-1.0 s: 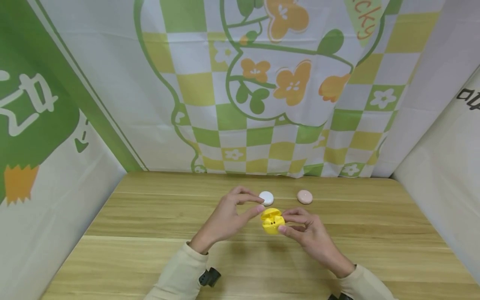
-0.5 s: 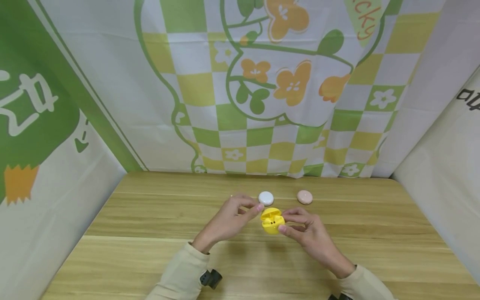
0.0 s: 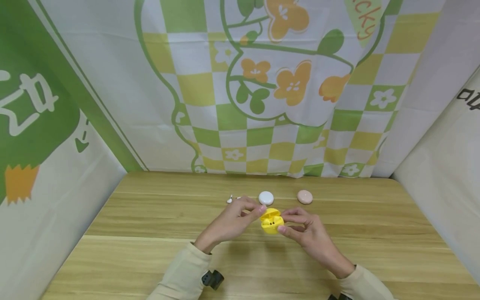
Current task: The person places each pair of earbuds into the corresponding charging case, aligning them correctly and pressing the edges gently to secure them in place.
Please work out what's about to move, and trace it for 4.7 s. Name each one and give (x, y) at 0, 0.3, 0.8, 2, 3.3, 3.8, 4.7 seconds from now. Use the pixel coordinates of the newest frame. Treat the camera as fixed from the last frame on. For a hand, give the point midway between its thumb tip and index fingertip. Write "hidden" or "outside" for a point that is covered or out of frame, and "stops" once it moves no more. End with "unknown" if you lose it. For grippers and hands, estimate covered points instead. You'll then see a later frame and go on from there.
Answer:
yellow charging case: (272, 222) (272, 222) (273, 222) (273, 221) (279, 226) (300, 220) (332, 212)
left hand: (260, 210) (260, 212) (262, 215) (263, 220) (261, 220) (251, 218) (245, 216)
right hand: (269, 222) (268, 223) (268, 222) (269, 219) (271, 227) (291, 219) (322, 210)

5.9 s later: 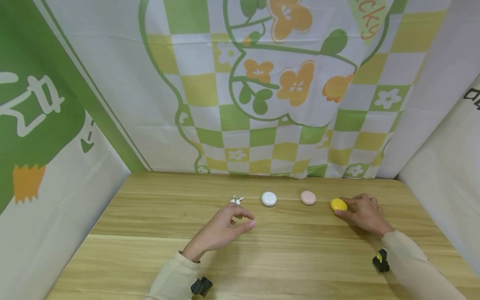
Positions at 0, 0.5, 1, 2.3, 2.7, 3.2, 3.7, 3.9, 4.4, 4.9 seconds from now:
left hand: (248, 219) (248, 220) (245, 218) (220, 213) (213, 215) (211, 216) (213, 217) (214, 217) (220, 217) (227, 216)
right hand: (329, 203) (329, 203) (336, 203) (276, 202) (268, 198) (262, 203) (260, 201) (260, 200) (261, 198) (264, 199)

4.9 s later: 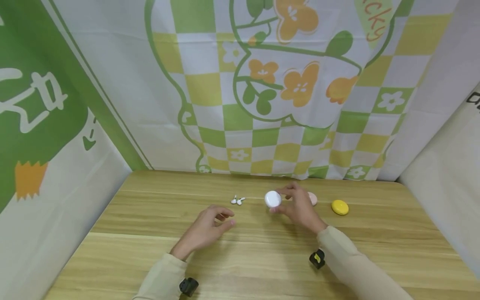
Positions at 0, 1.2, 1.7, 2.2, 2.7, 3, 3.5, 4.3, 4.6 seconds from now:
white charging case: (273, 199) (272, 213) stops
left hand: (229, 216) (257, 209) (260, 211) (260, 209) (261, 208) (262, 209) (264, 207) stops
right hand: (266, 200) (265, 213) (263, 216) (267, 211) (268, 213) (267, 215) stops

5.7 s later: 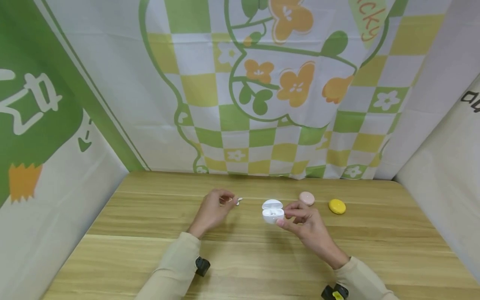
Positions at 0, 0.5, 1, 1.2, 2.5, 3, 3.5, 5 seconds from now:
white earbud: (239, 202) (239, 202) (238, 200) (238, 201) (238, 207) (240, 208) (245, 205) (262, 206)
left hand: (230, 198) (232, 200) (232, 202) (233, 202) (236, 207) (236, 211) (241, 207) (259, 209)

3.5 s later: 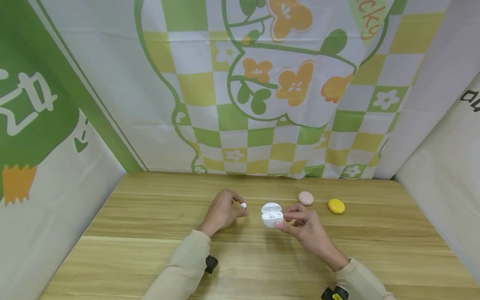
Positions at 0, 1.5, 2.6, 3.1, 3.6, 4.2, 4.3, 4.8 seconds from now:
white earbud: (244, 206) (260, 207) (263, 212) (265, 215) stops
left hand: (240, 208) (257, 209) (257, 211) (255, 213) (253, 213) (228, 203) (227, 202) (225, 200)

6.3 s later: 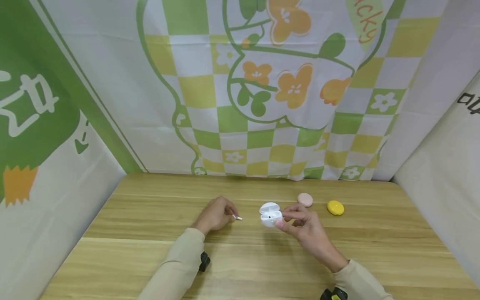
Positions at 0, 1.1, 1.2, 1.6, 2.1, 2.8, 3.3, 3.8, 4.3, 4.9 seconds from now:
white earbud: (238, 217) (236, 217) (237, 217) (237, 219) (240, 211) (262, 208) (266, 211) (269, 215) stops
left hand: (230, 216) (232, 218) (232, 219) (233, 221) (236, 214) (257, 211) (261, 213) (262, 215) (263, 216) (263, 209)

